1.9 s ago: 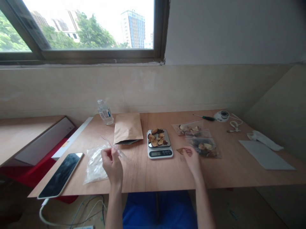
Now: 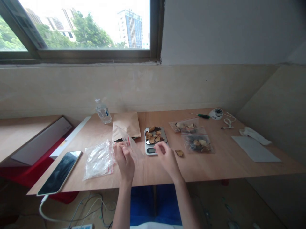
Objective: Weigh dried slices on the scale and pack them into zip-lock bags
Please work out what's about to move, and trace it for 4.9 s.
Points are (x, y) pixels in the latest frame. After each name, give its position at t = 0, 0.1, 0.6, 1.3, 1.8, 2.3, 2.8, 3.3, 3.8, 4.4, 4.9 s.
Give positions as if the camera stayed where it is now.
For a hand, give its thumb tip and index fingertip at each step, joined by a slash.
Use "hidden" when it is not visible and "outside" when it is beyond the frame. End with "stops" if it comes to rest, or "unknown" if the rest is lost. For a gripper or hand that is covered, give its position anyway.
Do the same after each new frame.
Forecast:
clear zip-lock bag: (132, 147) (128, 143) (140, 141) (136, 138) (137, 140) (142, 141) (134, 143) (133, 142) (136, 142) (135, 145) (136, 145)
left hand: (125, 147)/(129, 149) (128, 146)/(131, 148) (133, 149)/(136, 152) (132, 147)/(135, 149) (133, 146)/(136, 148) (138, 146)/(140, 146) (130, 147)/(132, 149) (128, 147)/(131, 149) (133, 147)/(136, 148) stops
right hand: (157, 144)/(156, 149) (160, 141)/(158, 145) (149, 140)/(150, 145) (157, 138)/(161, 136) (160, 137)/(162, 135) (148, 138)/(149, 135) (148, 134)/(147, 131) (156, 138)/(155, 135) (149, 134)/(147, 132) (144, 136)/(146, 128) (149, 133)/(148, 129)

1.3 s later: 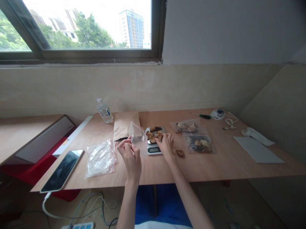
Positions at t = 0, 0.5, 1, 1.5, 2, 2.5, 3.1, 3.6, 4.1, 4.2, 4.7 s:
clear zip-lock bag: (137, 138) (138, 139) (143, 141) (135, 142) (134, 142) (137, 142) (136, 145) stops
left hand: (132, 146)/(136, 149) (134, 146)/(137, 148) (139, 146)/(141, 145) (131, 147)/(133, 149) (129, 147)/(132, 149) (134, 147)/(137, 148) (130, 148)/(134, 151) (132, 148)/(136, 150) stops
right hand: (158, 138)/(162, 136) (161, 137)/(163, 135) (149, 138)/(150, 135) (149, 134)/(148, 131) (156, 138)/(156, 135) (150, 134)/(148, 132) (145, 136)/(146, 128) (150, 133)/(149, 129) (150, 134)/(149, 133) (151, 134)/(149, 133) (153, 135)/(153, 132)

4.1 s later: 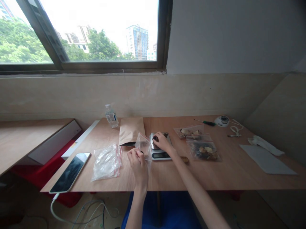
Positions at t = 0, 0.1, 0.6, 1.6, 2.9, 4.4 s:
clear zip-lock bag: (143, 149) (143, 149) (143, 149) (144, 150) (149, 152) (159, 160)
bunch of dried slices: (156, 139) (156, 139) (159, 139) hidden (147, 152) (158, 162)
left hand: (138, 151)/(142, 153) (138, 151)/(142, 153) (138, 151)/(142, 152) (139, 150)/(143, 153) (140, 151)/(143, 154) (145, 151)/(143, 143)
right hand: (154, 139)/(153, 138) (155, 139)/(153, 138) (158, 140)/(157, 137) (161, 139)/(161, 137) (166, 134)/(163, 133) (169, 150)/(164, 152)

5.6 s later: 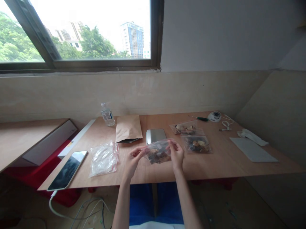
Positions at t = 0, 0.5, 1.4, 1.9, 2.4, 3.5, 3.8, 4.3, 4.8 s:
left hand: (145, 151)/(147, 148) (140, 143)/(141, 141) (143, 146)/(144, 144) (144, 147)/(144, 146) (142, 147)/(142, 147) (144, 149)/(144, 147) (143, 148)/(143, 147) (146, 150)/(146, 148) (146, 150)/(146, 149)
right hand: (169, 141)/(169, 142) (170, 142)/(167, 141) (172, 141)/(169, 141) (168, 143)/(166, 143) (168, 144)/(167, 144) (164, 145)/(163, 145) (163, 145)/(162, 145) (160, 146)/(159, 146) (160, 147)/(159, 148)

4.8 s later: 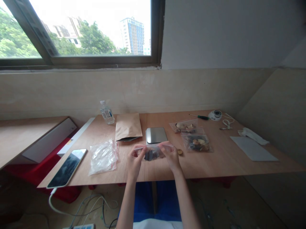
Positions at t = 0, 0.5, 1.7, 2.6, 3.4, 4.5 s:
clear zip-lock bag: (153, 152) (154, 152) (153, 154) (153, 154) (207, 148) (203, 142)
bunch of dried slices: (153, 155) (154, 154) (153, 157) (153, 157) (207, 151) (203, 144)
left hand: (146, 148)/(146, 148) (148, 148)/(149, 147) (152, 150)/(153, 149) (143, 144)/(151, 149) (131, 140)/(131, 135) (125, 127)/(128, 124)
right hand: (159, 145)/(159, 146) (160, 145)/(160, 145) (155, 148)/(155, 149) (160, 144)/(158, 144) (214, 135)/(215, 135) (177, 150)/(173, 149)

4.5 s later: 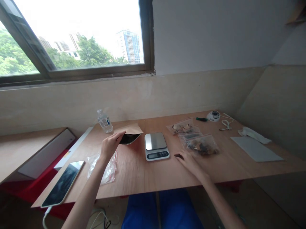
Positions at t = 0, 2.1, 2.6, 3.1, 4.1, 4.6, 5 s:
brown kraft paper pouch: (128, 134) (133, 143) (129, 142) (127, 143) (130, 142) (131, 144) (131, 146)
brown dried slice: (178, 156) (157, 141) stops
left hand: (122, 136)/(125, 132) (134, 152)/(137, 147) (124, 145)/(126, 142) (118, 147)/(120, 143) (124, 146)/(125, 143) (131, 152)/(133, 149) (131, 154)/(132, 151)
right hand: (178, 156)/(173, 155) (137, 155)/(131, 156) (153, 148)/(150, 144) (155, 141)/(151, 139) (147, 155)/(139, 156) (128, 151)/(122, 151) (133, 154)/(127, 153)

